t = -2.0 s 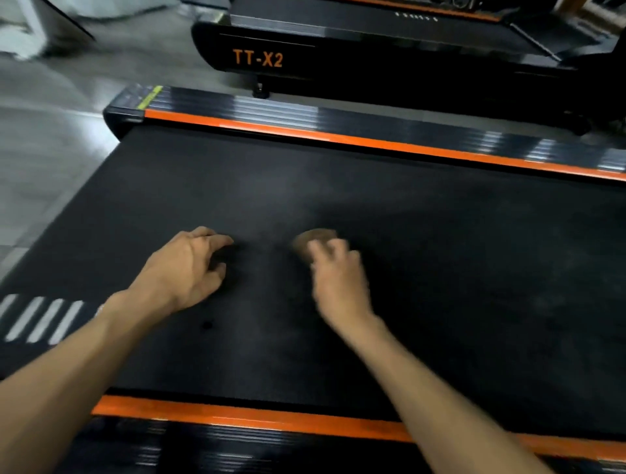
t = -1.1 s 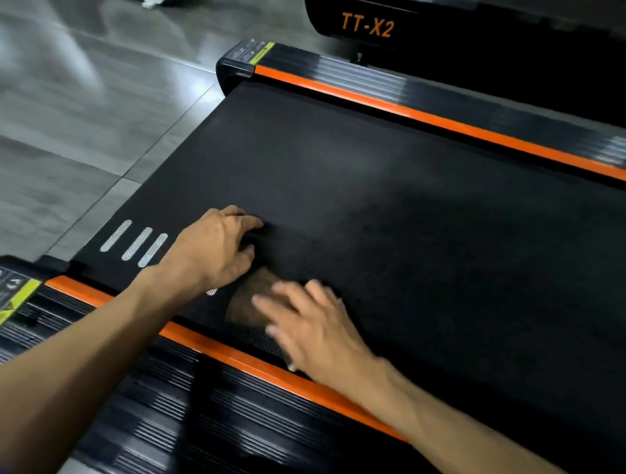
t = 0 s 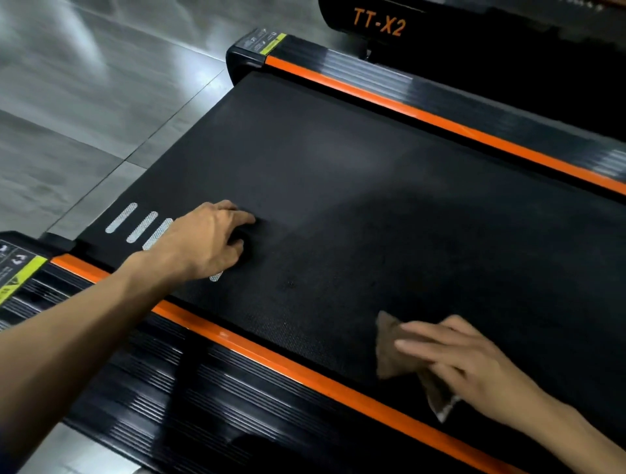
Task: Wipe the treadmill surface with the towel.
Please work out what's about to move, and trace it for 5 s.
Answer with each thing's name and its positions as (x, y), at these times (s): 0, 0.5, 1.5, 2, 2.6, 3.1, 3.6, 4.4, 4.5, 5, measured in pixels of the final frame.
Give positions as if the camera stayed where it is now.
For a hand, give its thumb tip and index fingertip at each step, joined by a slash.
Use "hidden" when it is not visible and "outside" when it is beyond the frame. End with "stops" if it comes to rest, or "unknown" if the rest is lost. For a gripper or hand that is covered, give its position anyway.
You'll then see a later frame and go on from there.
brown towel with white trim: (406, 354) (324, 246) (337, 185) (406, 143) (445, 145) (335, 144) (336, 122) (314, 184) (345, 201) (281, 227)
left hand: (244, 241)/(257, 215) (258, 243)/(263, 224) (342, 256)/(332, 215) (343, 258)/(331, 215) (342, 264)/(339, 201) (340, 264)/(338, 201) (341, 264)/(339, 202) (329, 263)/(330, 214) (310, 271)/(320, 227) (245, 226)/(247, 188)
right hand: (419, 352)/(395, 328) (343, 256)/(324, 232) (334, 208)/(355, 181) (402, 154)/(413, 142) (434, 159)/(446, 145) (347, 154)/(337, 135) (328, 138)/(326, 120) (330, 206)/(318, 182) (359, 222)/(345, 199) (286, 265)/(268, 233)

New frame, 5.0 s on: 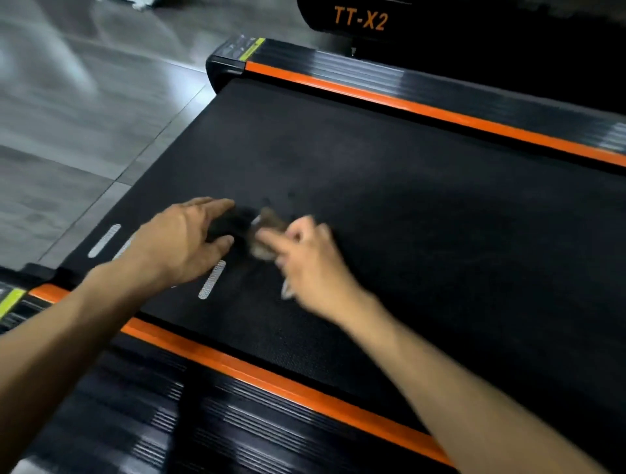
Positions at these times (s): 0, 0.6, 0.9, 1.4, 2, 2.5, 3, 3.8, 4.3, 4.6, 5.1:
brown towel with white trim: (269, 237) (282, 180) (213, 233) (160, 259) (305, 344) (194, 246) (162, 289) (127, 267) (162, 201) (108, 255) (175, 202)
left hand: (230, 238)/(230, 198) (175, 220)/(175, 188) (174, 220)/(176, 188) (134, 215)/(139, 182) (138, 239)/(150, 203) (102, 254)/(118, 210) (147, 239)/(141, 192) (100, 231)/(68, 183) (66, 225)/(27, 178) (71, 232)/(42, 185) (117, 198)/(100, 154)
right hand: (278, 276)/(255, 244) (275, 222)/(266, 186) (246, 256)/(214, 224) (191, 278)/(155, 255) (333, 348)/(278, 341) (229, 247)/(188, 234) (202, 295)/(159, 279) (166, 279)/(124, 261) (187, 225)/(154, 197) (149, 250)/(105, 239) (203, 221)/(174, 203)

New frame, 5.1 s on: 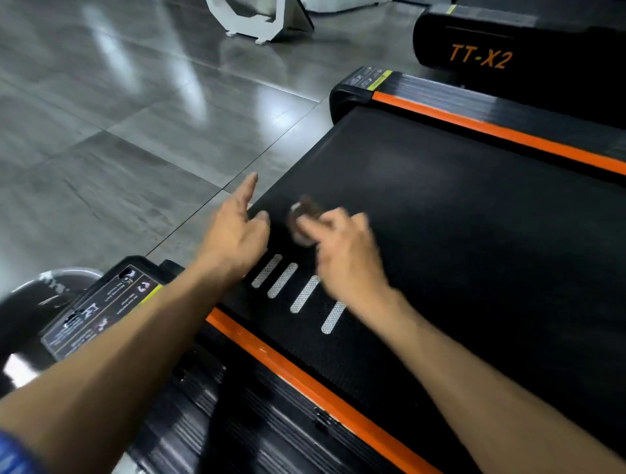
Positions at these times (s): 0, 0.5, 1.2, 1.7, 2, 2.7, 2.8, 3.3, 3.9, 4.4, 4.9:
brown towel with white trim: (306, 222) (466, 187) (546, 185) (425, 176) (494, 148) (487, 172) (465, 174) (383, 221) (403, 139) (418, 132) (478, 151)
left hand: (260, 211)/(253, 168) (371, 218)/(371, 192) (373, 219)/(376, 192) (376, 223)/(375, 196) (377, 222)/(376, 193) (367, 215)/(365, 187) (366, 215)/(365, 183) (376, 231)/(383, 207) (402, 143)/(406, 121) (411, 130)/(427, 119) (462, 144)/(479, 135)
right hand: (330, 246)/(303, 223) (470, 210)/(473, 179) (539, 207)/(548, 190) (461, 190)/(443, 164) (480, 166)/(492, 154) (487, 196)/(485, 168) (469, 199)/(469, 170) (443, 228)/(447, 205) (441, 222)/(447, 203) stops

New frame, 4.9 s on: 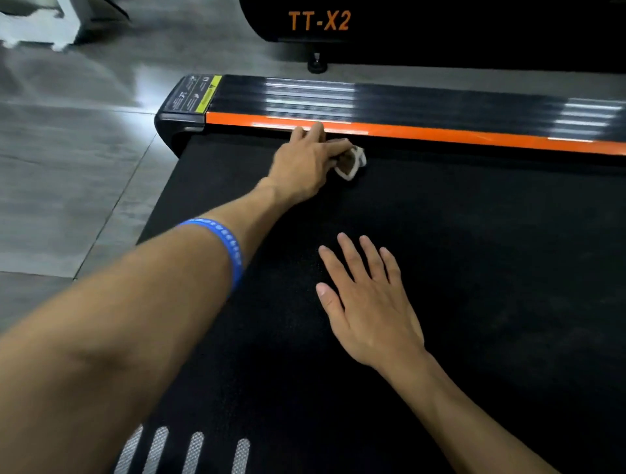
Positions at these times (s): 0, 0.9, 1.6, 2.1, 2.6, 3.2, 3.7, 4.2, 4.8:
brown towel with white trim: (344, 161) (200, 164) (194, 193) (288, 230) (244, 235) (171, 248) (223, 283) (310, 340) (190, 436)
left hand: (325, 159)/(339, 142) (191, 172)/(202, 154) (177, 205)/(188, 177) (280, 238)/(295, 207) (249, 253)/(257, 223) (174, 267)/(176, 236) (210, 305)/(223, 266) (295, 357)/(317, 314) (155, 452)/(206, 413)

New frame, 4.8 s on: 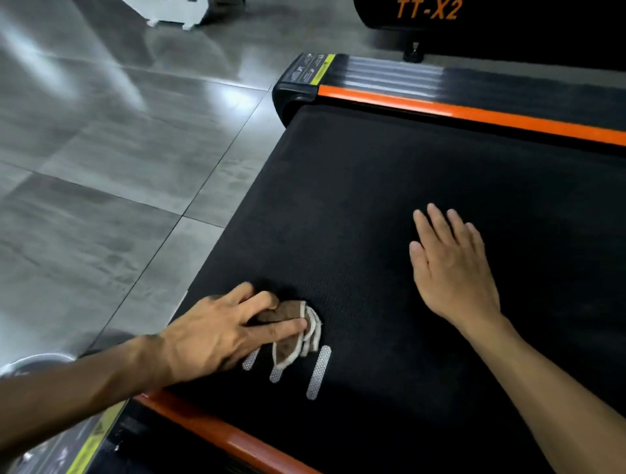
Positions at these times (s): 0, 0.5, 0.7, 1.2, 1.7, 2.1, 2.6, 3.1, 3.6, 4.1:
brown towel with white trim: (290, 329) (307, 183) (283, 266) (259, 274) (303, 194) (258, 247) (319, 127) (332, 140) (341, 116) (291, 155)
left hand: (266, 331)/(301, 318) (296, 190)/(308, 170) (265, 272)/(287, 251) (244, 271)/(263, 247) (294, 198)/(305, 180) (251, 250)/(263, 232) (301, 132)/(311, 123) (315, 142)/(336, 118) (320, 116)/(341, 103) (273, 161)/(286, 144)
right hand: (417, 244)/(424, 211) (418, 244)/(424, 212) (416, 244)/(422, 212) (416, 244)/(423, 212) (415, 243)/(420, 211) (346, 240)/(362, 202) (337, 239)/(358, 201) stops

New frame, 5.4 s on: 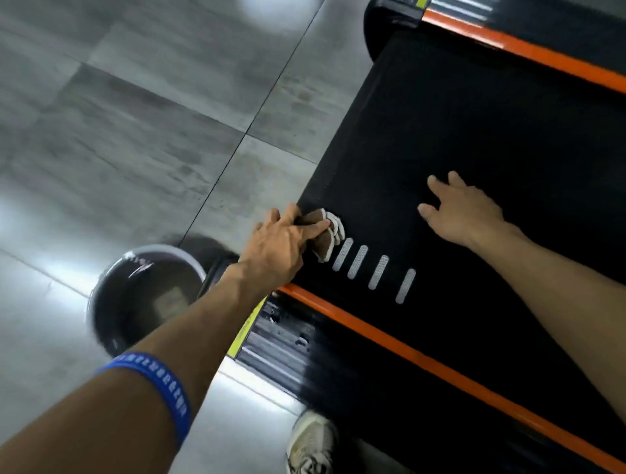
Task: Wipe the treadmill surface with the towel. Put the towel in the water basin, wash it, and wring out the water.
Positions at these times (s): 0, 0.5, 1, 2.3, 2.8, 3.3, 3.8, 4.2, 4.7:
brown towel with white trim: (322, 233) (199, 340) outside outside outside outside (67, 319) (150, 307) (149, 297)
left hand: (297, 245)/(329, 217) (181, 369)/(189, 324) outside outside outside outside (67, 277)/(79, 290) (152, 295)/(162, 298) (163, 288)/(162, 300)
right hand: (415, 209)/(426, 181) (205, 439)/(221, 367) outside outside outside outside (94, 351)/(82, 353) (143, 309)/(165, 301) (156, 307)/(165, 290)

